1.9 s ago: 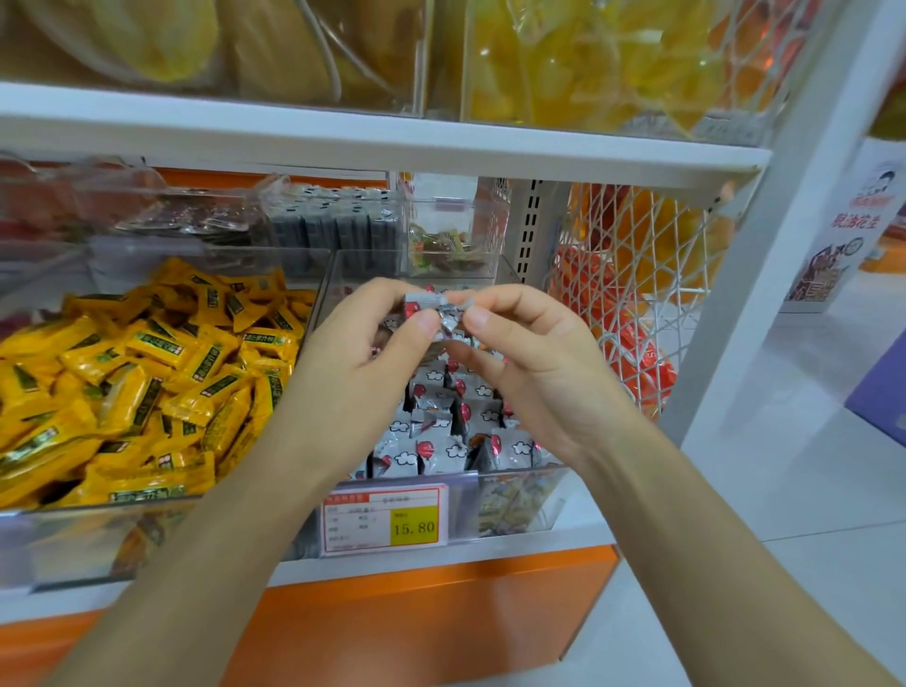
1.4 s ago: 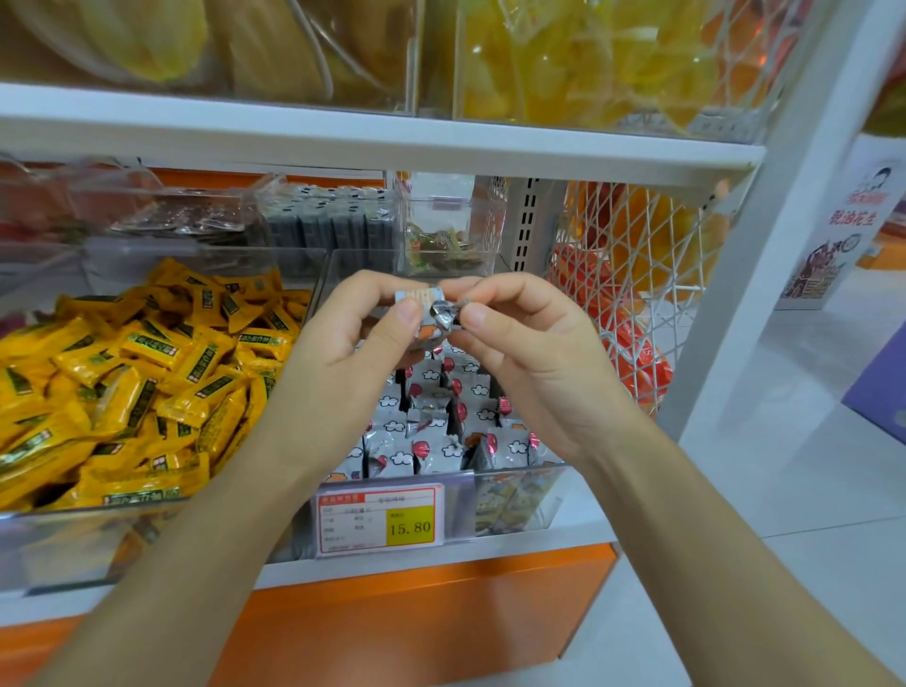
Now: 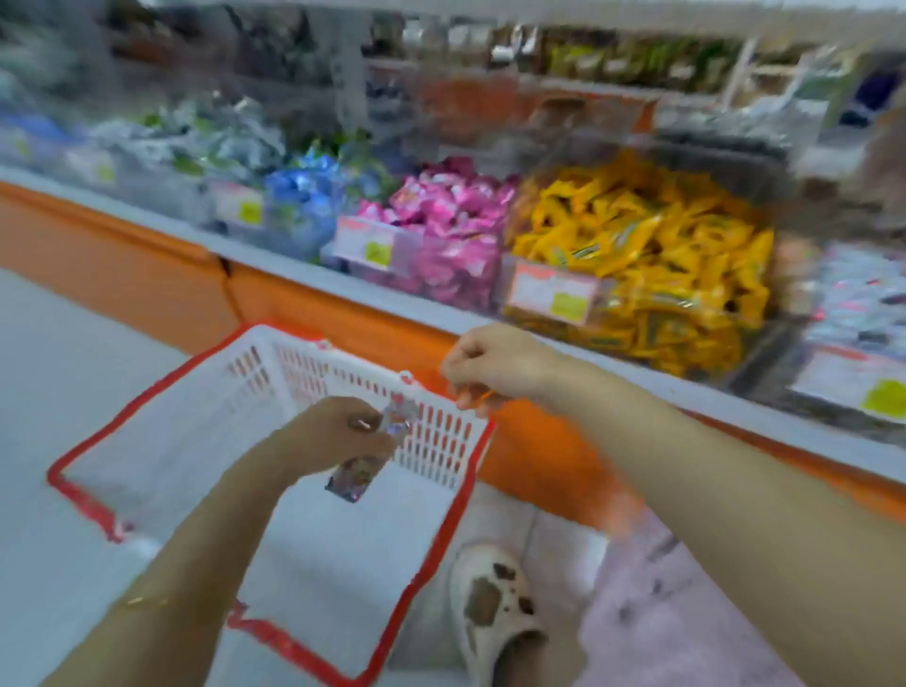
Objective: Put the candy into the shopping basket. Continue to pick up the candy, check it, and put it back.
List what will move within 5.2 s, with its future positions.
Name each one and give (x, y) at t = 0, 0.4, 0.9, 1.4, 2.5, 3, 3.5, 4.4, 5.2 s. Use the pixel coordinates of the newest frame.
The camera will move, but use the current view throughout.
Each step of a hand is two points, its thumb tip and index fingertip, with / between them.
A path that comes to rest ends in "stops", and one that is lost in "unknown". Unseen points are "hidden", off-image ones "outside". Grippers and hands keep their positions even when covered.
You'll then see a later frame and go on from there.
silver cartoon candy packet: (372, 450) (397, 508) (408, 509) hidden hidden hidden hidden hidden hidden
left hand: (396, 436)/(372, 446) (409, 500)/(392, 496) (416, 474)/(417, 467) (826, 326)/(843, 320) outside outside outside outside outside
right hand: (446, 371)/(441, 378) (452, 402)/(446, 407) (464, 398)/(458, 404) outside outside outside outside outside outside

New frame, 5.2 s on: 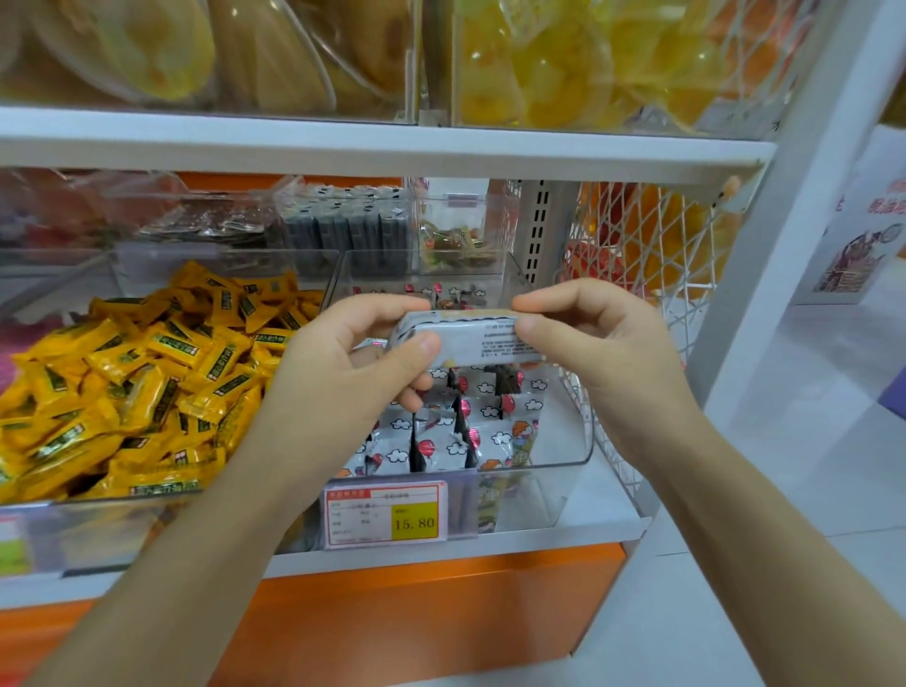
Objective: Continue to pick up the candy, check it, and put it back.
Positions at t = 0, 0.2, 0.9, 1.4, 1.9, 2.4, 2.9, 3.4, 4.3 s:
silver cartoon candy packet: (467, 340) (475, 349) (469, 367) (491, 357) (478, 321) (591, 386) (524, 489) (526, 475) (526, 475)
silver cartoon candy packet: hidden hidden hidden hidden hidden hidden hidden (531, 404) (515, 328)
left hand: (431, 335)/(434, 293) (450, 350)/(448, 318) (430, 339)/(442, 364) (424, 326)/(449, 295) (402, 302)/(440, 298) (505, 425)/(497, 417) (489, 423)/(483, 435) (493, 422)/(492, 414) (440, 333)/(451, 312)
right hand: (514, 320)/(514, 304) (516, 310)/(523, 328) (513, 319)/(516, 334) (539, 329)/(529, 355) (512, 354)/(501, 284) (590, 353)/(599, 325) (497, 426)/(503, 422) (526, 373)/(506, 350) (579, 293)/(583, 305)

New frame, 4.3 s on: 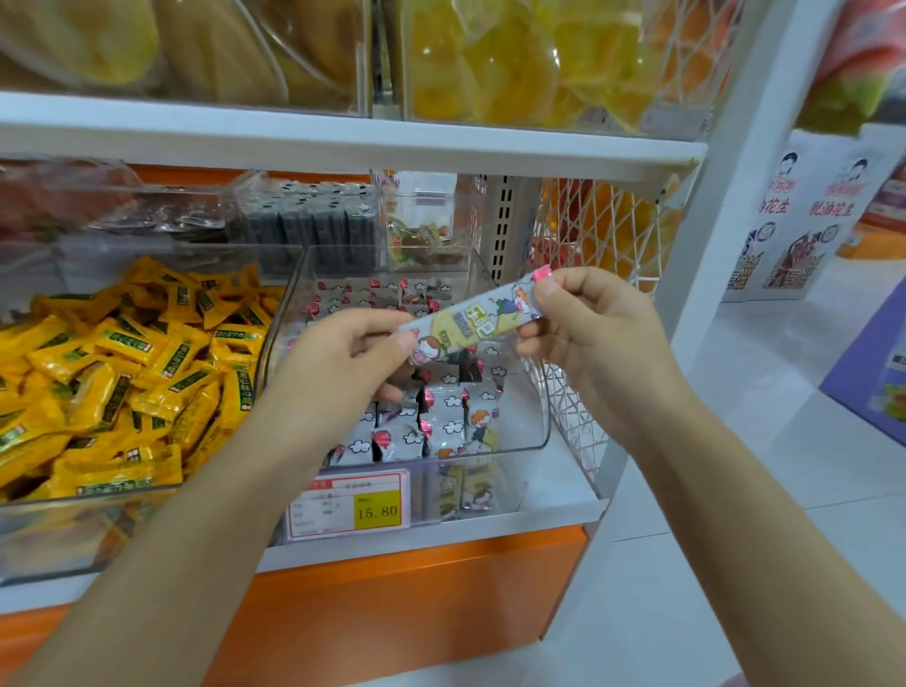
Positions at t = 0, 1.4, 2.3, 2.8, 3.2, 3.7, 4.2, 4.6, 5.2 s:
silver cartoon candy packet: (474, 319) (464, 311) (454, 341) (515, 291) (549, 310) (501, 368) (471, 410) (476, 406) (482, 399)
left hand: (402, 324)/(413, 305) (405, 320)/(420, 289) (415, 314)/(413, 339) (421, 306)/(421, 283) (485, 386)/(481, 373) (481, 412)/(473, 417) (422, 374)/(447, 375) (445, 379)/(464, 352) (426, 359)/(451, 339)
right hand: (534, 285)/(537, 295) (524, 323)/(529, 304) (483, 305)/(480, 322) (531, 282)/(544, 264) (546, 283)/(575, 270) (467, 353)/(482, 304) (469, 377)/(448, 387) (507, 358)/(473, 359) (478, 355)/(484, 352)

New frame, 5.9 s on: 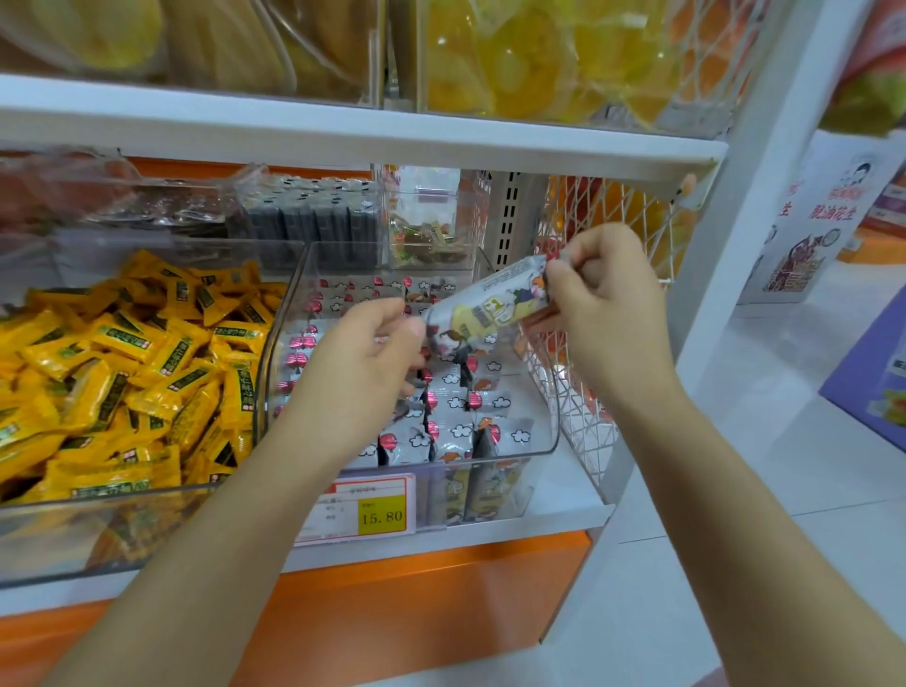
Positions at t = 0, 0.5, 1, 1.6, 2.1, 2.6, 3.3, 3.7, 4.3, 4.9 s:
silver cartoon candy packet: (488, 306) (442, 294) (458, 293) (445, 315) (461, 341) (459, 338) (539, 295) (547, 315) (478, 379) (489, 381)
left hand: (413, 310)/(411, 284) (359, 277)/(377, 293) (389, 323)/(397, 289) (401, 303)/(405, 275) (428, 335)/(430, 316) (415, 309)/(417, 331) (460, 328)/(466, 329) (493, 389)/(486, 361) (445, 383)/(458, 329) (420, 362)/(446, 320)
right hand: (557, 260)/(565, 269) (501, 308)/(480, 296) (518, 306)/(502, 290) (498, 316)/(500, 286) (503, 284)/(497, 318) (481, 293)/(486, 313) (568, 264)/(566, 263) (551, 276)/(553, 272) (482, 366)/(452, 371) (486, 339)/(475, 336)

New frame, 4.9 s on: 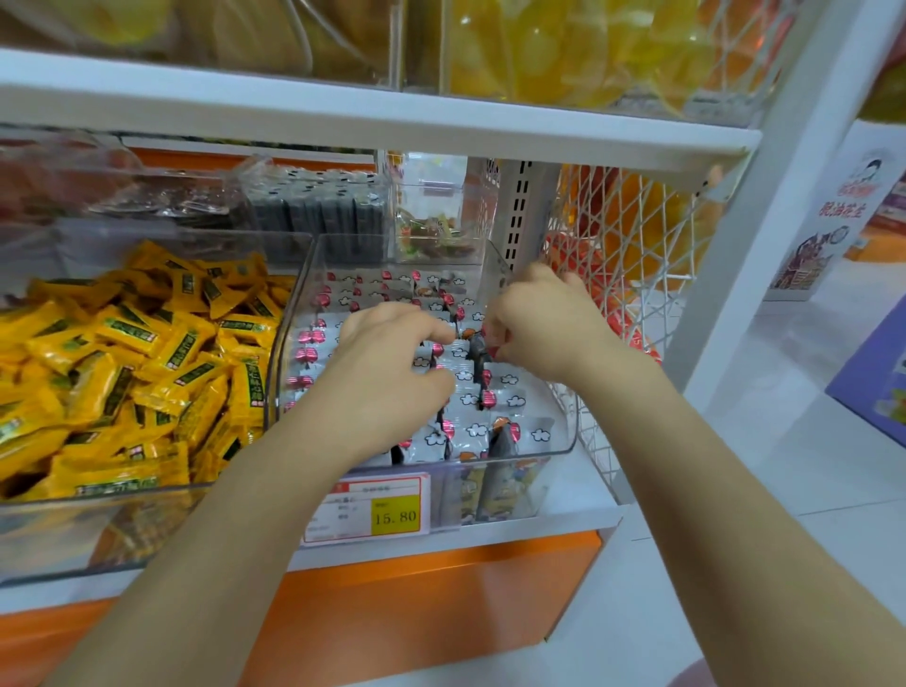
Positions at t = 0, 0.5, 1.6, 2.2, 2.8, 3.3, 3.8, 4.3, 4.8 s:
silver cartoon candy packet: (488, 350) (532, 291) (486, 284) (477, 307) (486, 324) (466, 308) (501, 281) (516, 323) (485, 351)
left hand: (433, 358)/(459, 315) (423, 315)/(441, 282) (412, 313)/(415, 283) (422, 303)/(424, 277) (443, 321)/(444, 308) (405, 287)/(415, 319) (469, 293)/(472, 274) (478, 363)/(457, 343) (449, 355)/(438, 367)
right hand: (499, 335)/(487, 332) (594, 237)/(595, 237) (552, 294)/(556, 280) (529, 306)/(531, 294) (525, 276)/(532, 310) (511, 290)/(503, 262) (530, 285)/(539, 234) (512, 311)/(516, 267) (505, 336)/(465, 351)

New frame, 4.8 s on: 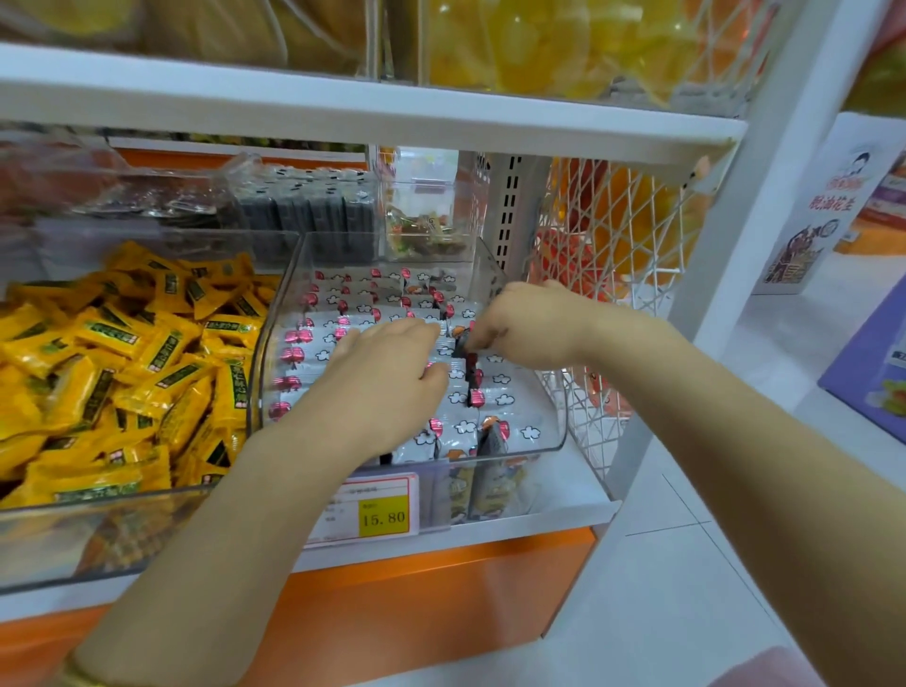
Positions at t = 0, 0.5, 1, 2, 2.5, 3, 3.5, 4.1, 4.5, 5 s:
silver cartoon candy packet: (474, 348) (494, 355) stops
silver cartoon candy packet: hidden (475, 327) (500, 276) (448, 265) (469, 262) (461, 283) (453, 298) (459, 315) (461, 310) (460, 293)
left hand: (438, 353)/(427, 365) (420, 347)/(411, 333) (417, 300)/(411, 253) (367, 274)/(380, 281) (399, 296)/(394, 249) (395, 309)/(407, 255) (411, 301)/(394, 269) (387, 271)/(380, 306) (416, 286)/(422, 267) (426, 308)/(432, 242)
right hand: (495, 333)/(455, 348) (487, 306)/(488, 313) (564, 225)/(572, 237) (519, 285)/(517, 278) (533, 282)/(527, 276) (518, 264)/(524, 270) (489, 286)/(489, 270) (487, 274)/(506, 316) (497, 264)/(498, 318) (511, 297)/(505, 260)

